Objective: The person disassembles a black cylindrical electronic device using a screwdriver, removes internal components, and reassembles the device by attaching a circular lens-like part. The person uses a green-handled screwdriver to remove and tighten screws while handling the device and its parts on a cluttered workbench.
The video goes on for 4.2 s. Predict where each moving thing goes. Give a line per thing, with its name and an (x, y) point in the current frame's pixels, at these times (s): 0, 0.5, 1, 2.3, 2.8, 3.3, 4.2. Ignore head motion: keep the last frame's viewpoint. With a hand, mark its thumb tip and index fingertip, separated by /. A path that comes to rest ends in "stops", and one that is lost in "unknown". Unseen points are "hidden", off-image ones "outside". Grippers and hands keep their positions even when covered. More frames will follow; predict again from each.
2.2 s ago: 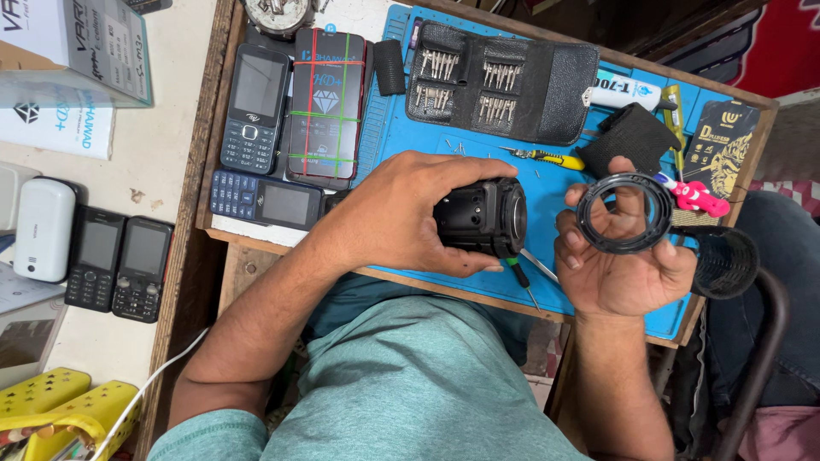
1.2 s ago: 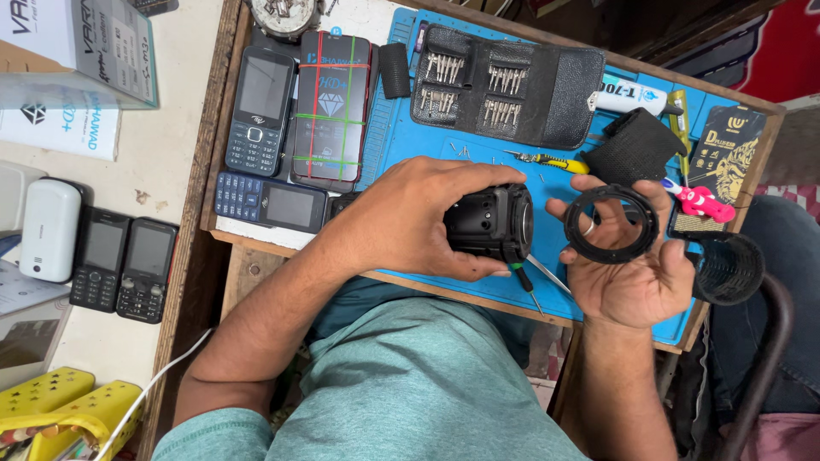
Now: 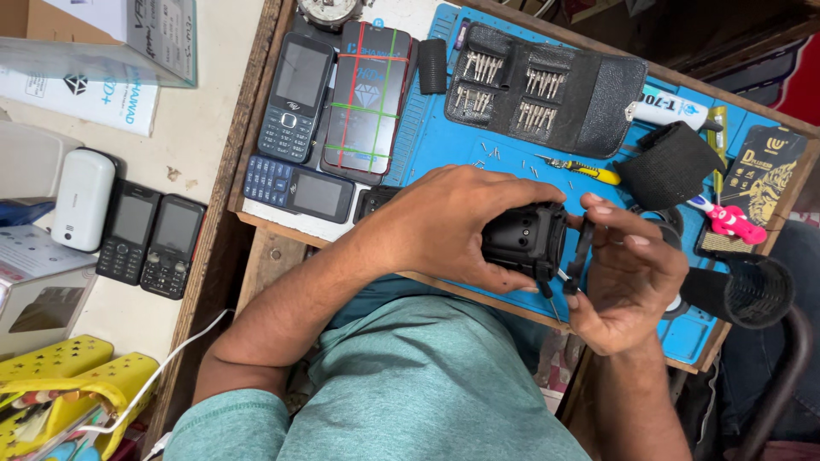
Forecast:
black cylindrical speaker: (500, 236) (500, 239) (503, 241) (494, 271) (523, 260) (519, 242) (516, 240)
black plastic end ring: (580, 255) (566, 251) (558, 251) (528, 280) (565, 265) (562, 237) (557, 236)
left hand: (525, 294)/(559, 195) (524, 299)/(558, 202) (528, 297)/(563, 196) (495, 312)/(541, 241) (537, 321)/(571, 218) (544, 298)/(572, 176) (545, 280)/(557, 179)
right hand: (564, 295)/(636, 241) (556, 284)/(602, 241) (553, 295)/(571, 245) (511, 326)/(556, 255) (533, 288)/(596, 249) (507, 261)/(586, 228) (588, 280)/(626, 197)

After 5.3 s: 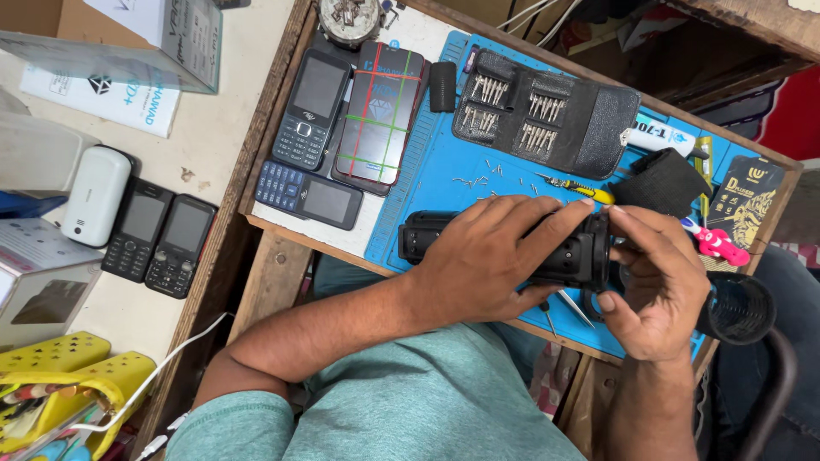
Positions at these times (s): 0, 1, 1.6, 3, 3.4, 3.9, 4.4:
black cylindrical speaker: (519, 247) (558, 247) (574, 239) (601, 253) (603, 248) (584, 237) (561, 238)
black plastic end ring: (601, 252) (638, 251) (650, 245) (623, 255) (623, 249) (600, 235) (572, 237)
left hand: (557, 294)/(587, 205) (571, 286)/(611, 208) (600, 280)/(689, 253) (615, 300)/(642, 247) (627, 308)/(622, 236) (598, 294)/(607, 213) (567, 299)/(574, 206)
right hand: (604, 290)/(621, 212) (624, 287)/(646, 223) (621, 278)/(657, 227) (588, 293)/(646, 255) (590, 295)/(632, 254) (665, 275)/(688, 240) (587, 312)/(605, 296)

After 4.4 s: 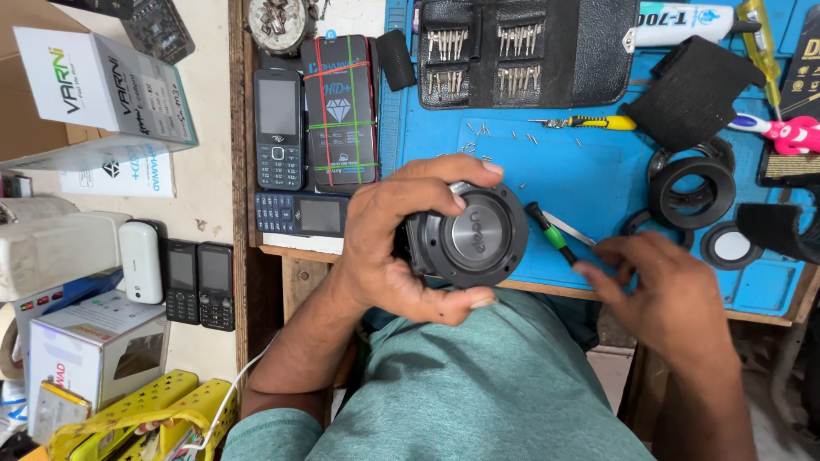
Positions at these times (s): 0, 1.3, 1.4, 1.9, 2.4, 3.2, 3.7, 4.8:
black cylindrical speaker: (461, 236) (506, 219) (508, 219) (509, 219) (506, 218) (508, 218) (512, 216) (520, 219)
green and black screwdriver: (557, 239) (710, 261) (706, 253) (692, 243) (647, 233) (647, 222) (657, 223) outside
left hand: (492, 295)/(456, 203) (608, 257)/(605, 181) (608, 259)/(607, 180) (609, 260)/(608, 176) (609, 259)/(608, 178) (607, 257)/(610, 186) (608, 255)/(609, 180) (623, 260)/(626, 185)
right hand: (581, 269)/(599, 247) (663, 242)/(807, 280) (654, 237)/(789, 272) (645, 226)/(766, 254) (625, 233)/(716, 241) (619, 231)/(742, 180) (618, 236)/(702, 184) (744, 218)/outside

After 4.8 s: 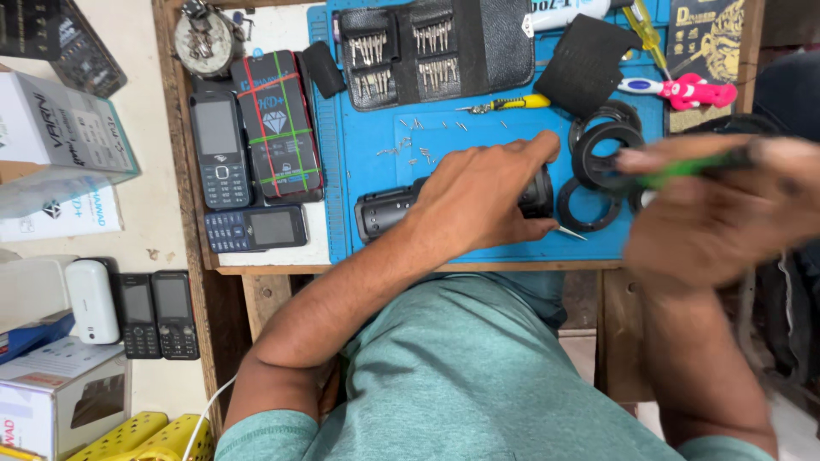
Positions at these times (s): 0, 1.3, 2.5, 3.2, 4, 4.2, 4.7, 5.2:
black cylindrical speaker: (455, 205) (442, 220) (348, 189) (370, 241) (286, 213) (271, 217) (329, 212) (340, 217)
black plastic end ring: hidden (507, 210) (354, 173) (345, 147) (289, 197) (275, 211) (332, 210) (343, 215)
green and black screwdriver: (685, 166) (538, 214) (431, 208) (437, 173) (496, 154) (464, 184) (447, 189) (452, 182)
left hand: (554, 231)/(543, 160) (491, 259)/(502, 173) (397, 232)/(324, 146) (359, 203)/(358, 124) (341, 262)/(254, 164) (347, 261)/(234, 172) (391, 253)/(302, 168) (404, 251)/(312, 172)
right hand: (636, 171)/(700, 133) (506, 268)/(505, 144) (386, 222)/(390, 130) (376, 178)/(380, 127) (430, 148)/(431, 125) (451, 189)/(435, 172) (451, 189)/(429, 167) (451, 188)/(454, 165)

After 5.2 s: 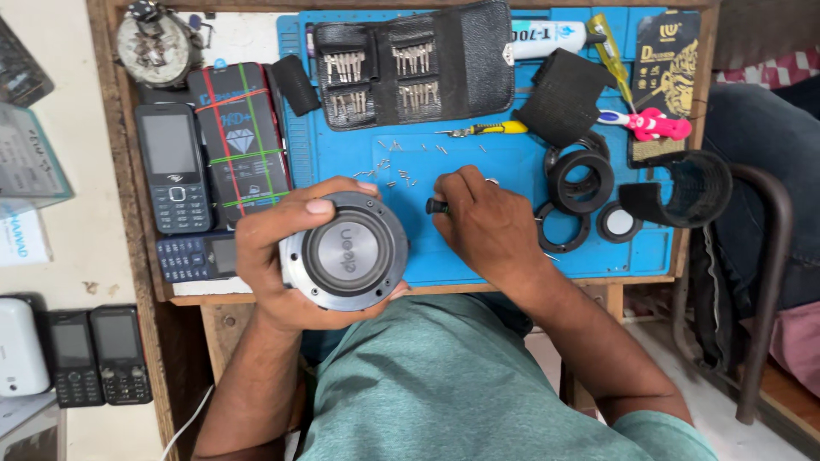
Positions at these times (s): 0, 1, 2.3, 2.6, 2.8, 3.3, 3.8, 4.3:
black cylindrical speaker: (343, 252) (385, 291) (370, 297) (377, 295) (385, 294) (311, 315) (320, 318) (326, 321)
black plastic end ring: (347, 251) (412, 288) (395, 292) (410, 289) (417, 288) (318, 311) (325, 317) (334, 322)
green and black screwdriver: (438, 206) (512, 307) (435, 310) (440, 315) (496, 294) (478, 202) (449, 203) (414, 201)
left hand: (408, 285)/(318, 207) (425, 320)/(391, 260) (421, 321)/(387, 255) (422, 315)/(384, 242) (422, 313)/(386, 248) (349, 351)/(292, 274) (357, 347)/(295, 283) (357, 362)/(306, 286)
right hand: (437, 212)/(441, 190) (455, 292)/(454, 283) (372, 303)/(369, 270) (396, 276)/(391, 275) (444, 262)/(448, 254) (466, 206)/(472, 188) (431, 204)/(418, 188) (410, 203)/(392, 186)

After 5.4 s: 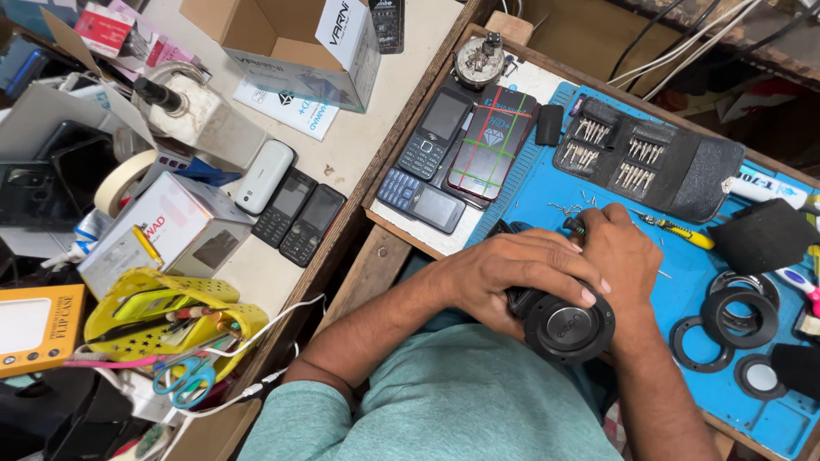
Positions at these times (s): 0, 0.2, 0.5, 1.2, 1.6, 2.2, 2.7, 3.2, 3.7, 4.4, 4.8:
black cylindrical speaker: (555, 318) (557, 317) (558, 311) (547, 253) (570, 258) (573, 258) (567, 256) (578, 247) stops
black plastic end ring: (569, 324) (568, 326) (567, 318) (555, 253) (590, 260) (604, 262) (598, 261) (595, 248) stops
green and black screwdriver: (575, 228) (576, 227) (581, 217) (693, 224) (754, 255) (680, 259) (654, 284) (777, 236) (732, 233) (688, 202) (665, 202)
left hand: (547, 350)/(584, 300) (549, 348)/(584, 295) (558, 345)/(581, 290) (557, 305)/(563, 219) (574, 304)/(603, 223) (592, 305)/(616, 226) (588, 302)/(611, 223) (583, 298)/(604, 216) (580, 298)/(606, 211) (579, 295)/(599, 213) (580, 295)/(603, 206)
right hand: (572, 231)/(580, 219) (577, 231)/(588, 219) (583, 228)/(602, 217) (668, 210)/(677, 213) (701, 251)/(696, 251) (603, 243)/(612, 229) (585, 253)/(594, 226) (767, 245)/(759, 217) (709, 243)/(730, 194) (653, 215)/(682, 175) (634, 214)/(666, 177)

